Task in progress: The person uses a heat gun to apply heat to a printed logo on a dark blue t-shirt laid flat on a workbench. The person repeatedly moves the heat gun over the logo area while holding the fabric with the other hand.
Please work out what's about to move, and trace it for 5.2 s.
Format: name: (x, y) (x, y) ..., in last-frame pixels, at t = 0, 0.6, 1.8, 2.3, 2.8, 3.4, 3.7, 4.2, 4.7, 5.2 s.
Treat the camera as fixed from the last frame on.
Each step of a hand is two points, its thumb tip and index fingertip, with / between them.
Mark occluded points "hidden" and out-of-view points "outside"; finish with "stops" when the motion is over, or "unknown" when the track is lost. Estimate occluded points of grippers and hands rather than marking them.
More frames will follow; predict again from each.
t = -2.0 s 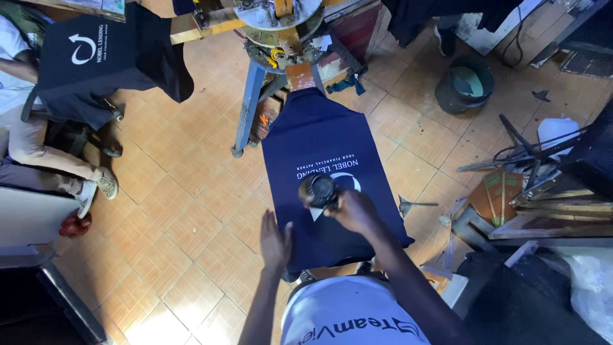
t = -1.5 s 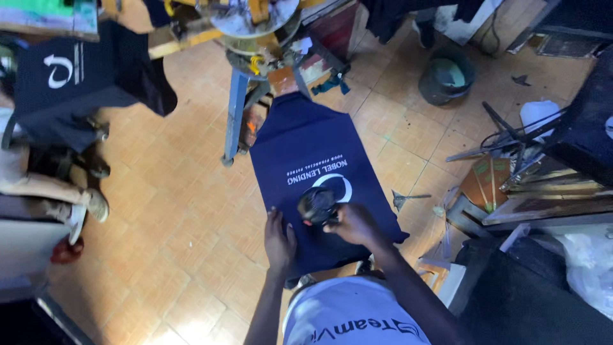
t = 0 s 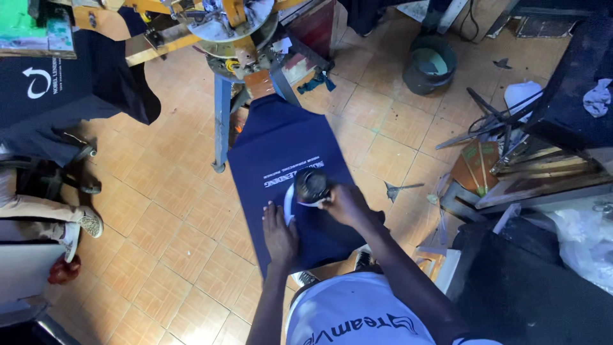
black hair dryer (heat gun): (312, 188) (325, 197) (373, 188) (356, 162) (355, 181) (349, 158) (336, 155) (318, 201) (316, 169) (357, 153)
navy t-shirt with white logo: (295, 184) (74, 102) stops
navy t-shirt with white logo: hidden (436, 34) (436, 34) (317, 177) stops
left hand: (293, 221)/(281, 207) (291, 205)/(301, 198) (329, 207)/(325, 202) (302, 230)/(293, 216) (297, 230)/(287, 215) (296, 229)/(286, 216) (298, 227)/(286, 215) (294, 228)/(282, 216) (295, 225)/(287, 212) (296, 224)/(289, 212)
right hand: (321, 204)/(326, 197) (319, 226)/(322, 222) (365, 210)/(365, 216) (361, 183)/(368, 179) (361, 202)/(369, 200) (354, 178)/(362, 173) (342, 175)/(351, 171) (333, 216)/(337, 210) (319, 189)/(331, 194) (359, 175)/(369, 169)

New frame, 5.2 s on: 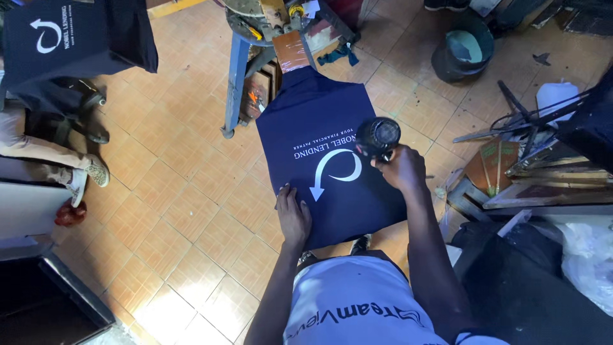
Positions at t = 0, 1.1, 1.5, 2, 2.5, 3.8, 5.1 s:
black hair dryer (heat gun): (377, 138) (341, 123) (351, 125) (305, 145) (363, 130) (338, 165) (322, 173)
left hand: (303, 202)/(297, 189) (299, 202)/(294, 190) (300, 203)/(295, 191) (299, 201)/(291, 188) (300, 201)/(293, 189) (298, 201)/(289, 190) (289, 201)/(275, 189)
right hand: (375, 162)/(386, 157) (341, 146)/(352, 144) (353, 146)/(360, 144) (310, 164)/(325, 170) (363, 154)/(373, 150) (343, 183)/(358, 189) (327, 197)/(340, 193)

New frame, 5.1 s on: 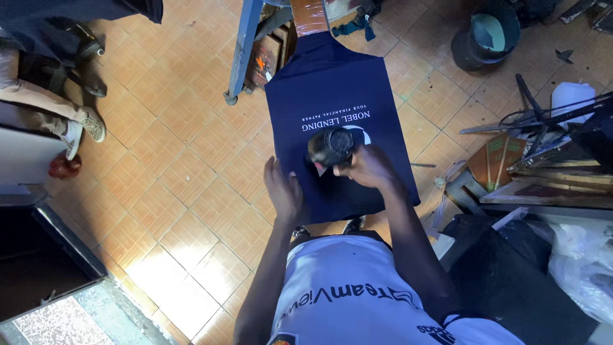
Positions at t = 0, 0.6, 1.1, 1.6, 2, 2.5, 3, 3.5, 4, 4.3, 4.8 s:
black hair dryer (heat gun): (331, 148) (383, 108) (312, 114) (352, 121) (274, 145) (311, 166) (303, 180) (286, 171) (286, 132) (328, 112) (300, 121)
left hand: (293, 173)/(279, 159) (323, 161)/(293, 140) (314, 174)/(301, 160) (360, 148)/(360, 135) (302, 159)/(301, 158) (323, 193)/(326, 190) (315, 207)/(318, 201) (303, 195)/(306, 192) (309, 155)/(312, 155) (346, 138)/(346, 135) (321, 144)/(322, 148)
right hand: (334, 172)/(348, 170) (377, 134)/(387, 129) (315, 134)/(327, 134) (357, 146)/(359, 150) (340, 146)/(347, 136) (335, 165)/(351, 132) (325, 174)/(346, 138) (324, 173)/(346, 141) (354, 141)/(358, 130) (344, 152)/(369, 126) (345, 148)/(372, 124)

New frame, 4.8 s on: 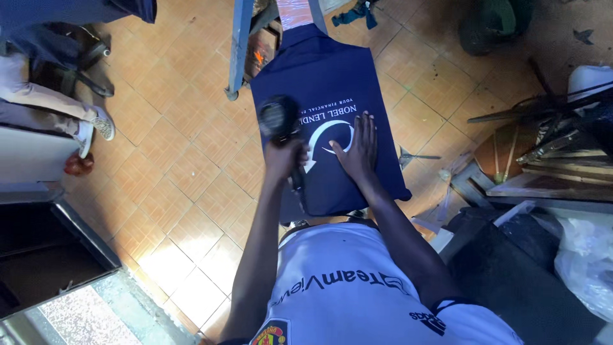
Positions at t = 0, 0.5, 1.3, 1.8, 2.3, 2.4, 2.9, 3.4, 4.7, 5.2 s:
black hair dryer (heat gun): (280, 119) (314, 114) (322, 131) (260, 172) (293, 145) (298, 132) (306, 151) (336, 139) (306, 155) (311, 161)
left hand: (302, 142)/(304, 145) (331, 142)/(334, 138) (333, 161)/(335, 157) (284, 193)/(286, 190) (309, 169)/(311, 166) (315, 158)/(317, 157) (322, 174)/(325, 175) (346, 189)/(342, 178) (303, 169)/(289, 134) (296, 173)/(281, 138)
right hand: (330, 144)/(357, 119) (334, 148)/(364, 118) (336, 159)/(372, 127) (326, 174)/(355, 136) (330, 168)/(358, 141) (343, 160)/(356, 146) (341, 161)/(338, 164) (330, 159)/(337, 154) (314, 174)/(324, 170) (317, 183)/(323, 184)

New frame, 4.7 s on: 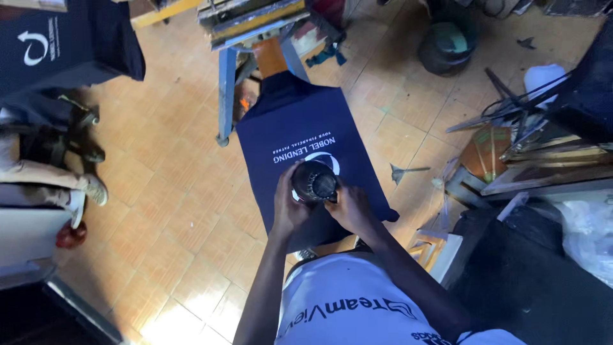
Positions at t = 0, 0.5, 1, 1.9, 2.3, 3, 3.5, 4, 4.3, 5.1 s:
black hair dryer (heat gun): (314, 182) (319, 188) (320, 191) (350, 174) (328, 169) (329, 149) (305, 157) (329, 141) (366, 142) (319, 181)
left hand: (314, 195)/(297, 164) (307, 201)/(288, 170) (273, 206)/(262, 194) (278, 209)/(261, 201) (285, 213)/(276, 205) (294, 213)/(290, 207) (293, 213)/(289, 209) (293, 212)/(287, 205) (296, 175)/(271, 163) (295, 211)/(295, 210)
right hand: (324, 199)/(332, 194) (328, 207)/(333, 207) (324, 207)/(339, 213) (348, 194)/(367, 202) (323, 190)/(330, 175) (325, 175)/(333, 182) (307, 182)/(312, 182) (323, 170)/(329, 169) (355, 170)/(360, 174) (316, 197)/(335, 208)

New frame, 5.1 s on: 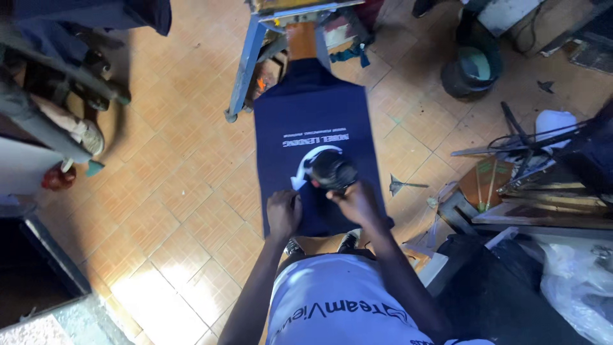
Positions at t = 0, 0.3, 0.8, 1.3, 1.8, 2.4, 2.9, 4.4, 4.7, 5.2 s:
black hair dryer (heat gun): (332, 171) (326, 173) (344, 178) (368, 175) (404, 163) (364, 146) (358, 150) (329, 143) (323, 139) (362, 123)
navy t-shirt with white logo: (316, 151) (275, 156) (209, 45) (209, 45) (209, 45) hidden hidden hidden hidden hidden
navy t-shirt with green and white logo: hidden hidden (532, 53) (532, 53) (532, 53) (323, 148) (328, 149) stops
left hand: (299, 197)/(299, 196) (300, 189)/(306, 187) (301, 171)/(316, 171) (326, 167)/(343, 166) (332, 192)/(318, 183) (287, 199)/(273, 185) (289, 198)/(275, 184) (288, 198)/(277, 181) (295, 184)/(286, 162) (299, 183)/(290, 163)
right hand: (325, 186)/(342, 200) (326, 193)/(333, 190) (327, 202)/(329, 199) (351, 202)/(356, 202) (380, 180)/(382, 184) (363, 167)/(378, 175) (360, 166)/(375, 180) (331, 160)/(347, 172) (324, 168)/(333, 164) (356, 151)/(366, 146)

